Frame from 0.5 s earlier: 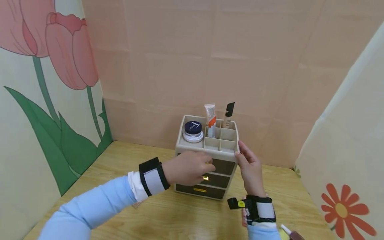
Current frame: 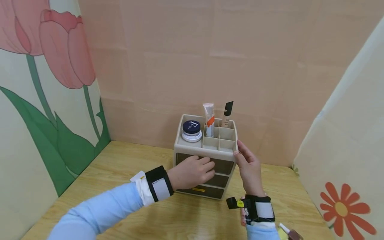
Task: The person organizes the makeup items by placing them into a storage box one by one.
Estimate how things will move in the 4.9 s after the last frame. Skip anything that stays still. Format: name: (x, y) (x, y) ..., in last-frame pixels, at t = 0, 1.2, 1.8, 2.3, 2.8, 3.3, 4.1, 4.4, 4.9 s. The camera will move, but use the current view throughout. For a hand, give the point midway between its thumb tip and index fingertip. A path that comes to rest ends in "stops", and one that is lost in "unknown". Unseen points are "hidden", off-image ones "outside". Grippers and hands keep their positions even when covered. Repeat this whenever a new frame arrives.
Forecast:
smoky transparent drawer with gold handle: (205, 163) (204, 168) (203, 175) (203, 178) (202, 179) (202, 181) (202, 183) stops
left hand: (220, 173) (219, 176) (218, 189) (218, 194) (217, 197) (217, 202) (222, 211) (216, 184) (191, 141)

